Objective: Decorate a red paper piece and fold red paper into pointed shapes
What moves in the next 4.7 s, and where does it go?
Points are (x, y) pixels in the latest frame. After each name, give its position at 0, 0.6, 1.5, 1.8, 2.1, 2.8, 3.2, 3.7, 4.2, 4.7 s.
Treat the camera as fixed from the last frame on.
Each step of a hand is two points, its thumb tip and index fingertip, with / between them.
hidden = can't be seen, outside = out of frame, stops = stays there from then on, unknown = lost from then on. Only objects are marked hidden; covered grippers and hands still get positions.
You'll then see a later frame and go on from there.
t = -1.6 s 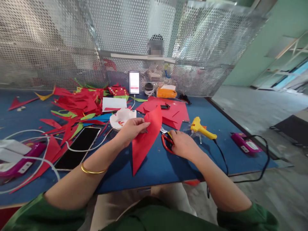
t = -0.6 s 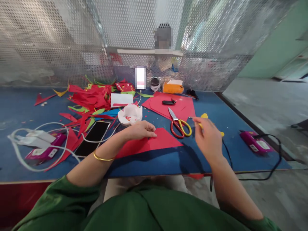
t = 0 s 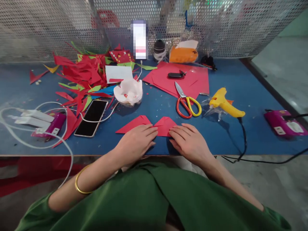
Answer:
left hand: (155, 140)/(159, 133) (146, 134)/(150, 135) (152, 131)/(153, 133) (153, 130)/(152, 132) (153, 129)/(151, 132) (155, 129)/(150, 132) (157, 129)/(151, 131) (156, 128)/(151, 131) (156, 128)/(151, 132) (159, 132)/(165, 132)
right hand: (172, 138)/(167, 134) (171, 134)/(166, 131) (159, 131)/(159, 132) (159, 130)/(160, 132) (159, 130)/(162, 132) (161, 129)/(164, 132) (163, 129)/(167, 132) (172, 129)/(174, 132) (178, 129)/(181, 132) (178, 128)/(181, 131)

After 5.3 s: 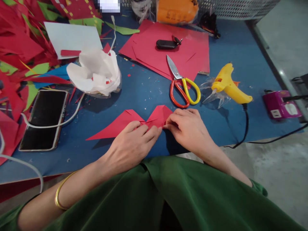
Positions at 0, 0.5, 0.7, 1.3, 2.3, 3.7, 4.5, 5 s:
left hand: (150, 136)/(160, 129) (151, 137)/(163, 128) (151, 137)/(164, 127) (151, 136)/(165, 127) (154, 135)/(167, 127) (155, 137)/(165, 127) (135, 135)/(136, 132) (133, 130)/(131, 135)
right hand: (167, 123)/(168, 128) (172, 122)/(174, 126) (174, 122)/(176, 125) (180, 122)/(183, 124) (200, 126)/(202, 119) (167, 148)/(166, 129) (153, 151)/(153, 132) (147, 155)/(147, 133)

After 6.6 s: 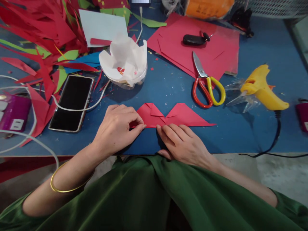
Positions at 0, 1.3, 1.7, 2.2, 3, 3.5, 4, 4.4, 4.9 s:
left hand: (144, 123)/(140, 128) (140, 123)/(136, 128) (138, 123)/(134, 128) (129, 123)/(124, 129) (126, 123)/(121, 128) (119, 125)/(115, 129) (120, 131)/(121, 128) (142, 148)/(141, 130) (134, 141)/(135, 128)
right hand: (157, 150)/(157, 127) (151, 150)/(149, 128) (147, 149)/(145, 127) (146, 148)/(144, 126) (141, 148)/(137, 125) (142, 147)/(137, 126) (143, 146)/(138, 126) (147, 143)/(145, 126) (152, 142)/(148, 127)

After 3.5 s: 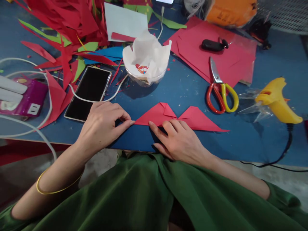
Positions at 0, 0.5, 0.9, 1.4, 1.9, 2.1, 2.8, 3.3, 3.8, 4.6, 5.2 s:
left hand: (133, 119)/(128, 124) (135, 126)/(136, 123) (153, 145)/(154, 128) (146, 138)/(149, 124) (148, 143)/(153, 129) (160, 151)/(161, 128) (164, 152)/(163, 127) (175, 155)/(179, 130) (175, 154)/(179, 130) (169, 155)/(174, 132) (159, 128)/(163, 126)
right hand: (154, 144)/(150, 123) (155, 143)/(150, 123) (159, 141)/(158, 124) (164, 140)/(160, 126) (163, 141)/(160, 127) (169, 140)/(167, 127) (212, 138)/(217, 127) (197, 146)/(203, 127) (202, 146)/(204, 128) (184, 146)/(182, 128) (191, 137)/(182, 128)

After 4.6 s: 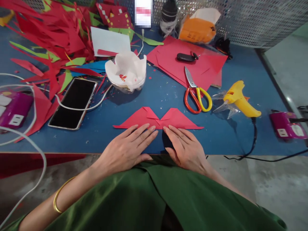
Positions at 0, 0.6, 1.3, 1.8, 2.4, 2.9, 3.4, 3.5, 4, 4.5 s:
left hand: (153, 156)/(157, 133) (140, 130)/(144, 128) (155, 126)/(153, 128) (154, 124)/(152, 127) (153, 122)/(150, 126) (153, 122)/(151, 126) (159, 132)/(160, 124) (160, 134)/(160, 124) (162, 139)/(164, 124) (169, 142)/(165, 128)
right hand: (166, 146)/(164, 130) (172, 137)/(164, 130) (168, 126)/(164, 120) (163, 123)/(164, 126) (164, 122)/(165, 126) (164, 122)/(165, 126) (164, 122)/(166, 125) (166, 122)/(168, 126) (170, 122)/(171, 126) (174, 122)/(175, 126)

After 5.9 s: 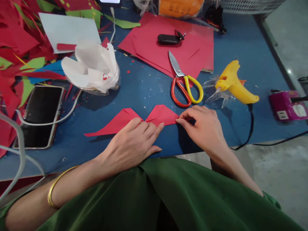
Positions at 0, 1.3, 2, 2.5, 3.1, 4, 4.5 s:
left hand: (159, 147)/(163, 125) (161, 147)/(166, 122) (163, 148)/(170, 121) (163, 148)/(170, 121) (164, 148)/(169, 121) (156, 149)/(152, 126) (133, 130)/(133, 130)
right hand: (176, 118)/(179, 122) (175, 120)/(177, 123) (177, 120)/(178, 123) (183, 120)/(186, 122) (184, 135)/(182, 121) (158, 148)/(163, 124) (153, 148)/(158, 126)

